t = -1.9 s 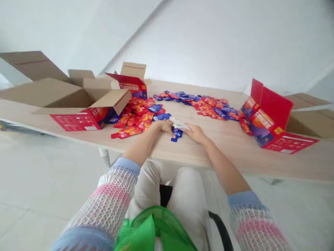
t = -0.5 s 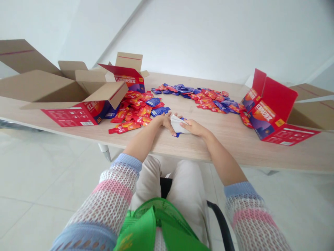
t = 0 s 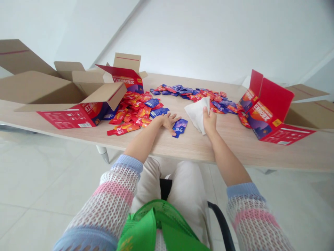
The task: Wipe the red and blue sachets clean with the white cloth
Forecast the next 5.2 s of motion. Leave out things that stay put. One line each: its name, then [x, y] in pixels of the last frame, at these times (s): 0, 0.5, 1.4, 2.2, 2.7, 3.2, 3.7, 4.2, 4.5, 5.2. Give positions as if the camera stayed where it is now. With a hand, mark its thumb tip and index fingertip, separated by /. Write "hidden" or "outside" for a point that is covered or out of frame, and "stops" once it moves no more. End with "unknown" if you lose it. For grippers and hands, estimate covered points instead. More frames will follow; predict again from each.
white cloth: [197, 113] [186, 121] [181, 125] [188, 117] [189, 121] [184, 128] [196, 115] [181, 121] [183, 128] [190, 119]
right hand: [203, 108]/[200, 113] [179, 125]/[177, 118] [184, 127]/[179, 128] [201, 109]/[190, 110] [181, 125]/[181, 121] [185, 131]/[178, 129] [202, 108]/[198, 103] [180, 129]/[173, 126] [181, 129]/[176, 128] [180, 124]/[179, 119]

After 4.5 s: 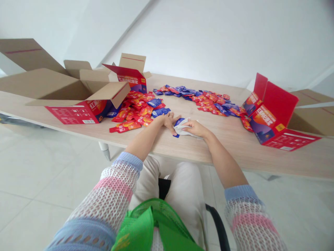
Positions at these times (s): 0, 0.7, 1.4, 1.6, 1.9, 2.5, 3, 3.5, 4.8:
white cloth: [184, 129] [192, 120] [193, 121] [196, 121] [195, 125] [197, 122] [191, 124] [201, 122] [192, 123]
left hand: [174, 137]/[180, 115] [175, 135]/[176, 113] [174, 135]/[176, 114] [175, 135]/[176, 114] [175, 135]/[176, 114] [176, 134]/[176, 114] stops
right hand: [182, 130]/[178, 129] [182, 124]/[181, 119] [182, 124]/[181, 119] [184, 123]/[185, 117] [178, 132]/[174, 125] [186, 121]/[184, 118] [180, 129]/[176, 124] [187, 122]/[186, 116] [184, 131]/[180, 123]

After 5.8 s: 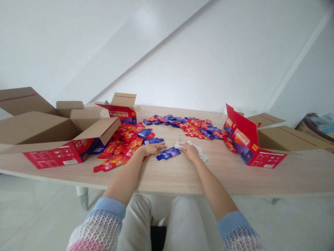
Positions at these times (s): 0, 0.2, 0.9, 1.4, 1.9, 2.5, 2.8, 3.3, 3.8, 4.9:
white cloth: [194, 149] [196, 149] [187, 145] [181, 149] [184, 149] [186, 151] [185, 151] [180, 152] [204, 153] [189, 145]
blue sachet: [169, 153] [170, 152] [176, 154] [171, 153] [172, 154] [173, 155] [171, 157] [170, 155] [177, 153] [178, 155]
left hand: [161, 156]/[167, 148] [165, 160]/[167, 146] [166, 157]/[173, 154] [167, 159]/[174, 143] unknown
right hand: [180, 148]/[180, 144] [183, 148]/[182, 144] [183, 143]/[182, 139] [169, 159]/[166, 154] [176, 153]/[175, 148] [172, 159]/[171, 150] [170, 163]/[168, 151] [176, 157]/[176, 153] [189, 144]/[190, 142] [185, 142]/[184, 141]

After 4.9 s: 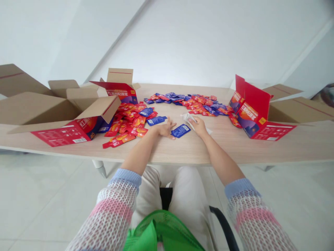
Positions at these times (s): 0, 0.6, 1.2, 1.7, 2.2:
white cloth: [192, 122] [181, 128] [190, 127] [190, 125] [206, 129]
left hand: [174, 141]/[173, 119] [174, 142]/[174, 119] [172, 142]/[175, 123] [177, 130]/[172, 118] [177, 137]/[172, 119]
right hand: [188, 119]/[187, 118] [176, 137]/[173, 135] [182, 133]/[180, 131] [182, 133]/[181, 131] [188, 125]/[189, 123]

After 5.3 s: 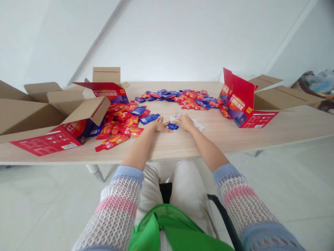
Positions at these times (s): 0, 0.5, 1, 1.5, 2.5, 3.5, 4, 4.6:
white cloth: hidden [197, 123] [188, 123] [195, 122] [194, 122] [182, 122] [185, 120] [196, 122]

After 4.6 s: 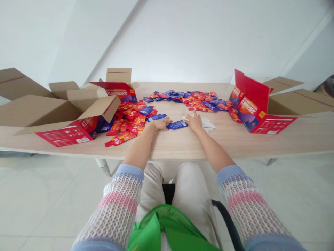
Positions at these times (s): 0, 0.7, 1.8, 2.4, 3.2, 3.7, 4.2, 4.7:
white cloth: [204, 123] [203, 119] [191, 123] [206, 123] [205, 123] [205, 123] [207, 125] [196, 120]
blue sachet: [177, 125] [178, 124] [175, 123] [161, 116] [159, 116] [157, 115] [149, 118] [149, 118]
left hand: [167, 131]/[173, 123] [171, 126]/[173, 121] [174, 122]/[175, 119] [158, 114]/[160, 115] [162, 119]/[161, 118] [158, 118]/[160, 118] [163, 116]/[165, 117] [171, 124]/[172, 126]
right hand: [185, 120]/[185, 117] [199, 111]/[200, 114] [177, 126]/[177, 120] [189, 121]/[192, 117] [189, 122]/[193, 117] [189, 122]/[193, 117] [190, 119]/[193, 117] [198, 109]/[196, 111]

